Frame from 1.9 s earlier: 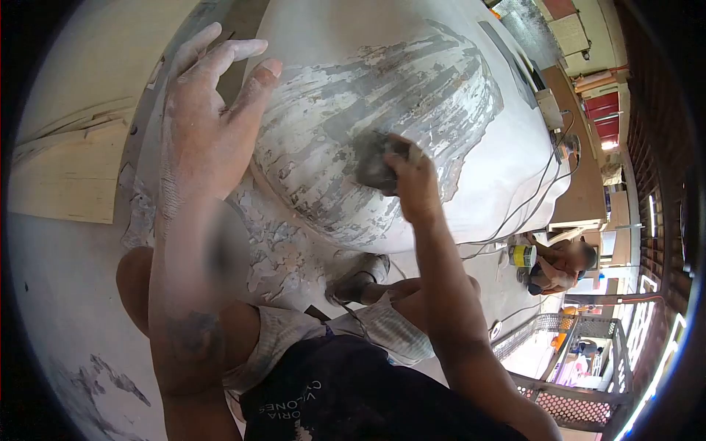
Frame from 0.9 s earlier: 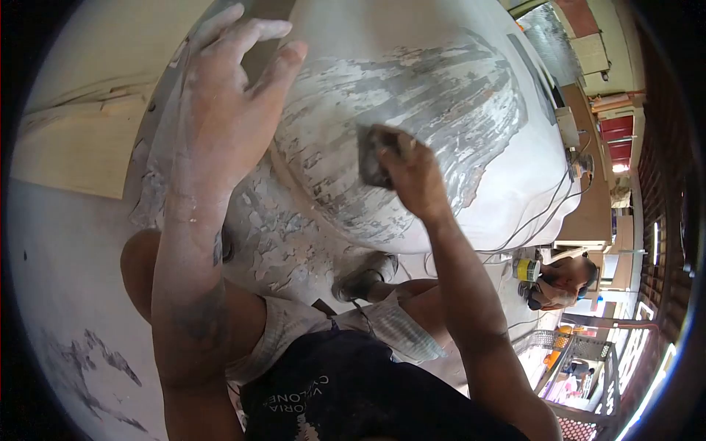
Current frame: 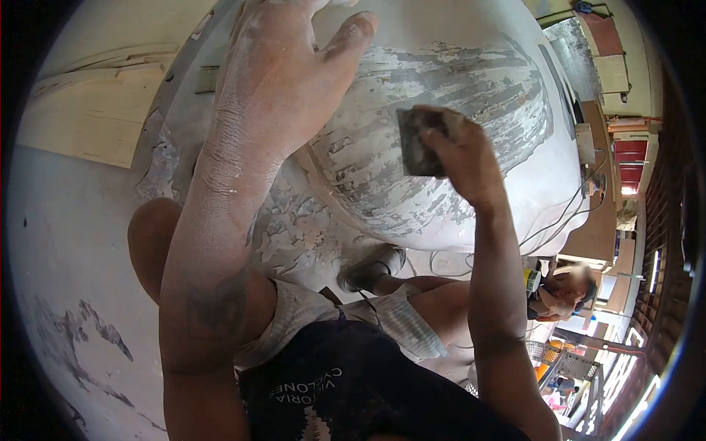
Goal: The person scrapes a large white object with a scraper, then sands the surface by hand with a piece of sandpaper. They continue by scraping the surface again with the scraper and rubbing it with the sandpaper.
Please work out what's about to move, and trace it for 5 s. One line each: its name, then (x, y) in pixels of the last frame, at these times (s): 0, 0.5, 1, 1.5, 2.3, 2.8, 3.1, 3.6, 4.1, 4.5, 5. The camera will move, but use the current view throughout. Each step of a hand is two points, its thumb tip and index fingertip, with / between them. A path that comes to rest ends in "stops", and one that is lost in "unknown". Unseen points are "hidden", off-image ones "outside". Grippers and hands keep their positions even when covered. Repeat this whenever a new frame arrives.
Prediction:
dark square metal scraper: (425, 142) (438, 246) (462, 268) (436, 264) (435, 263) (426, 207) (426, 200) (422, 199) (421, 200) (418, 193) (423, 202)
left hand: (359, 26)/outside (409, 133)/(399, 89) (402, 124)/(386, 72) (411, 191)/(422, 134) (403, 169)/(408, 162) (408, 183)/(395, 94) (404, 187)/(386, 95) (404, 189)/(385, 94) (406, 189)/(386, 94) (402, 185)/(385, 92) (395, 193)/(382, 95)
right hand: (420, 132)/(410, 123) (441, 249)/(431, 233) (468, 269)/(462, 258) (443, 260)/(436, 255) (440, 262)/(432, 255) (436, 206)/(428, 192) (435, 198)/(434, 178) (431, 198)/(433, 177) (432, 197)/(431, 177) (430, 192)/(429, 173) (432, 197)/(433, 178)

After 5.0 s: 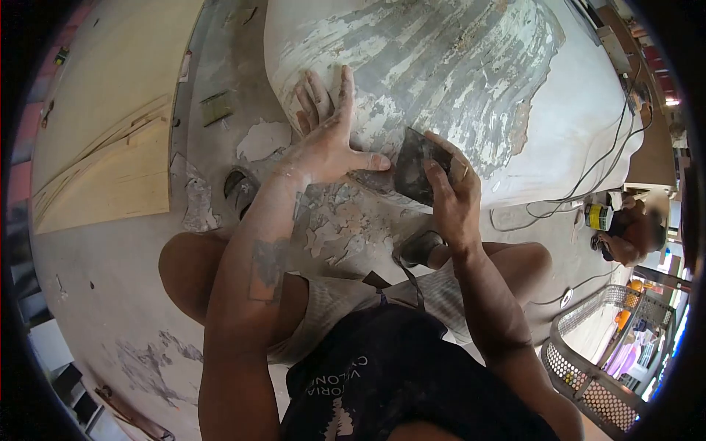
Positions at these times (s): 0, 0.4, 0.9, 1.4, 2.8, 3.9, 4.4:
dark square metal scraper: (422, 168) (418, 172) (411, 166) (408, 169) (485, 236) (464, 206) (458, 219)
left hand: (391, 165)/(337, 68) (397, 175)/(341, 70) (394, 171)/(342, 68) (395, 165)/(343, 66) (476, 174)/(490, 128) (382, 88)/(371, 45) unknown
right hand: (431, 160)/(428, 136) (428, 170)/(426, 146) (417, 159)/(414, 135) (414, 169)/(411, 142) (479, 251)/(485, 223) (478, 205)/(473, 181) (467, 216)/(465, 191)

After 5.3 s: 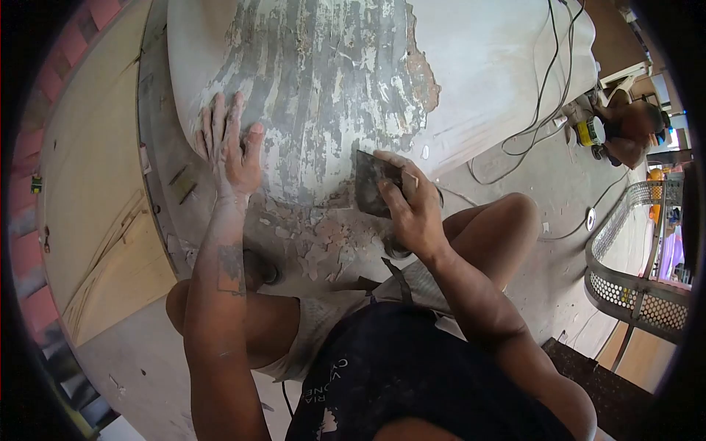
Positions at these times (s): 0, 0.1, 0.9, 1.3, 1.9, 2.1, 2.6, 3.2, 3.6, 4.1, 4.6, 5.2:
dark square metal scraper: (378, 184) (391, 189) (363, 165) (368, 163) (392, 177) (382, 176) (385, 175) (389, 179) (390, 181) (364, 176) (381, 187) (382, 178)
right hand: (388, 185)/(381, 160) (397, 188)/(392, 162) (374, 158)/(371, 134) (383, 159)/(377, 135) (395, 167)/(391, 144) (392, 171)/(388, 147) (400, 172)/(395, 149) (395, 172)/(391, 147) (399, 175)/(388, 154) (369, 184)/(355, 171) (377, 173)/(375, 154) (385, 165)/(380, 148)

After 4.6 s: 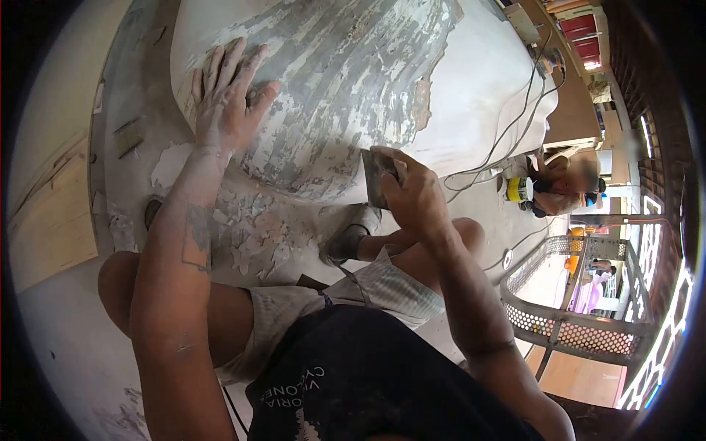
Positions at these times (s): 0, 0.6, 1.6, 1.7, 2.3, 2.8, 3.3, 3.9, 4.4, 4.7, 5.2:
dark square metal scraper: (381, 179) (377, 172) (396, 158) (390, 167) (396, 159) (383, 169) (378, 170) (361, 177) (364, 173) (363, 166) (364, 155)
right hand: (384, 164)/(380, 149) (386, 161)/(380, 146) (393, 158)/(381, 143) (399, 156)/(388, 137) (405, 150)/(391, 135) (392, 159)/(382, 147) (385, 164)/(376, 150) (374, 173)/(369, 156) (379, 172)/(376, 154) (379, 165)/(379, 146) (381, 154)/(383, 134)

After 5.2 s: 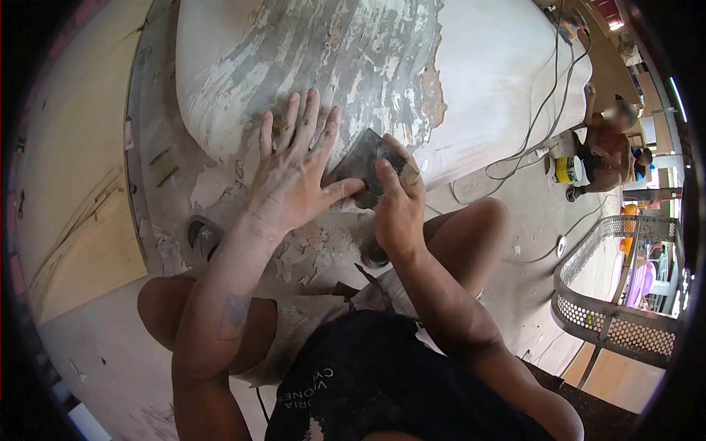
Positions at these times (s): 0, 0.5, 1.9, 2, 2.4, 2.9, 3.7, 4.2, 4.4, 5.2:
dark square metal scraper: (368, 168) (450, 190) (431, 211) stops
left hand: (357, 183)/(331, 104) (384, 248)/(398, 205) (355, 183)/(360, 147) (355, 184)/(360, 147) (356, 183)/(360, 147) (353, 181)/(359, 146) (354, 182)/(356, 153) (349, 161)/(341, 146) (335, 134)/(321, 128) (391, 217)/(396, 169)
right hand: (385, 165)/(387, 141) (467, 188)/(463, 169) (442, 211)/(432, 200) stops

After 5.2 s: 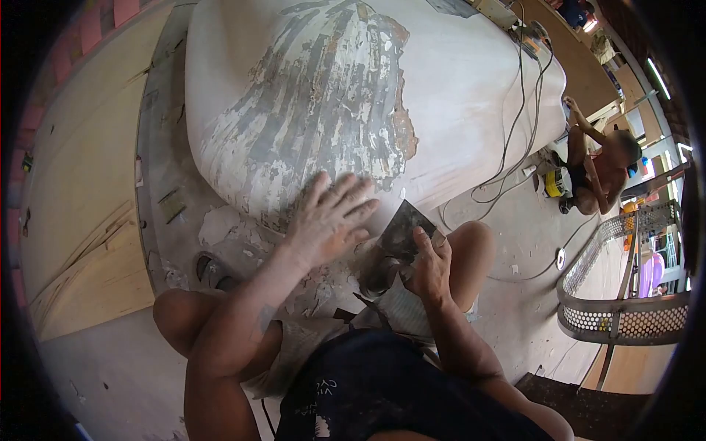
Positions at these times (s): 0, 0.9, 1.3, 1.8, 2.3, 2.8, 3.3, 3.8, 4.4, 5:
dark square metal scraper: (408, 232) (394, 227) (325, 207) (316, 201) (281, 184) (286, 173) (295, 191) (296, 182) (307, 181) (320, 177)
left hand: (373, 237)/(377, 197) (286, 161)/(239, 122) (265, 150)/(242, 124) (229, 146)/(211, 130) (215, 149)/(208, 134) (211, 156)/(209, 138) (217, 146)/(208, 133) stops
right hand: (418, 231)/(409, 222) (400, 227)/(394, 218) (333, 216)/(313, 193) (313, 223)/(294, 196) (268, 197)/(261, 169) (271, 180)/(264, 150) (275, 205)/(272, 170) (280, 196)/(276, 161) (293, 201)/(285, 169) (310, 188)/(297, 158)

